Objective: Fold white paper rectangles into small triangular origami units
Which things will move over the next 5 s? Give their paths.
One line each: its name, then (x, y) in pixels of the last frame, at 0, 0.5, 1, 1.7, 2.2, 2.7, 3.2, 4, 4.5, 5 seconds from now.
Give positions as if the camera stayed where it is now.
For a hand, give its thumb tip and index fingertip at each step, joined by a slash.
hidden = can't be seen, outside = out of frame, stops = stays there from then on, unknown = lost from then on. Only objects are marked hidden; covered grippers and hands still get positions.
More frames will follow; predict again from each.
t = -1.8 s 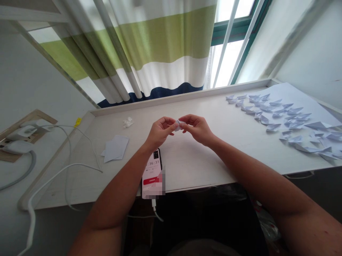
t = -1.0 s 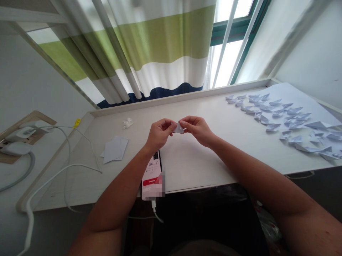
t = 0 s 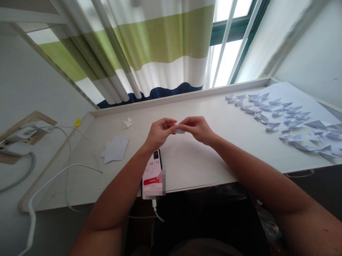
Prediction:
right hand: (177, 126)/(179, 128) (176, 128)/(176, 130) (176, 126)/(177, 128) (179, 129)/(179, 130) (179, 125)/(180, 126) (179, 124)/(179, 125) (178, 125)/(179, 126) (178, 130)/(179, 132) (177, 130)/(180, 132) (175, 133)/(175, 129)

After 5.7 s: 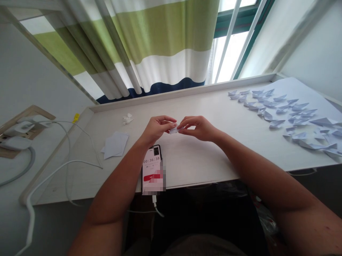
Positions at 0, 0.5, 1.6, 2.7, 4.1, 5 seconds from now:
small white folded origami paper: (174, 129) (174, 130) (179, 121) (178, 116) (183, 119) (182, 119)
left hand: (179, 125)/(176, 122) (180, 125)/(177, 123) (180, 123)/(177, 122) (176, 116)/(175, 117) (183, 126)/(180, 116) (184, 125)/(179, 117)
right hand: (178, 132)/(177, 132) (178, 132)/(179, 131) (179, 121)/(182, 123) (179, 121)/(180, 115) (182, 115)/(183, 119) (179, 125)/(182, 121)

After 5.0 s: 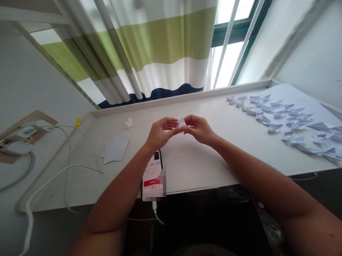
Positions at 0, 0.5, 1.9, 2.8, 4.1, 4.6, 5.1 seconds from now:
left hand: (184, 130)/(179, 122) (183, 130)/(181, 125) (174, 123)/(174, 116) (181, 126)/(177, 125) (179, 125)/(173, 124) (179, 125)/(176, 124) (179, 123)/(173, 122)
right hand: (179, 130)/(182, 126) (180, 128)/(184, 129) (183, 121)/(182, 123) (180, 124)/(182, 118) (182, 123)/(182, 112) (178, 125)/(179, 126) (180, 123)/(182, 125)

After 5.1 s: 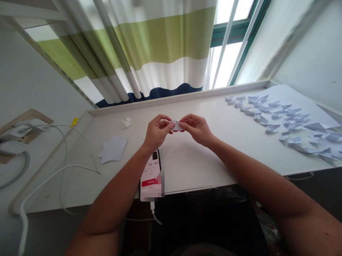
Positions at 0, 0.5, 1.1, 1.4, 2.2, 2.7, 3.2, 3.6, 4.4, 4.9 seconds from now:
right hand: (178, 123)/(180, 125) (177, 128)/(179, 126) (175, 132)/(175, 127) (175, 134)/(174, 128) (176, 129)/(174, 127) (174, 131)/(174, 127) (174, 130)/(174, 132) (174, 132)/(174, 131) (176, 126)/(176, 130) (176, 128)/(175, 127)

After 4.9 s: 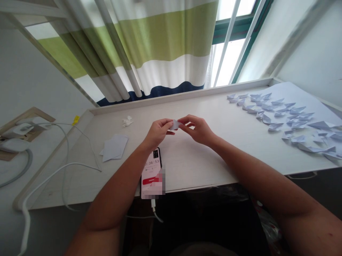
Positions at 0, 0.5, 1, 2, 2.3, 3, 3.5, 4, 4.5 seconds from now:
right hand: (177, 126)/(177, 125) (177, 126)/(176, 121) (179, 124)/(179, 121) (178, 125)/(179, 119) (178, 124)/(179, 120) (179, 125)/(179, 120) (177, 126)/(176, 122) stops

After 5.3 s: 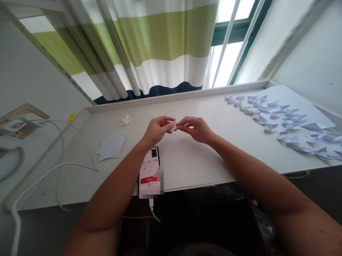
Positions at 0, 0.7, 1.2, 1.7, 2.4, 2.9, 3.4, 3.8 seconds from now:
small white folded origami paper: (174, 126) (176, 124) (177, 122) (177, 120) (177, 120) (179, 123) (176, 118) (178, 119)
right hand: (176, 128)/(175, 129) (178, 122)/(180, 126) (179, 120)/(179, 123) (179, 119)/(182, 121) (179, 120)/(181, 119) (178, 120)/(181, 119) (177, 121)/(177, 122) (177, 124)/(175, 125)

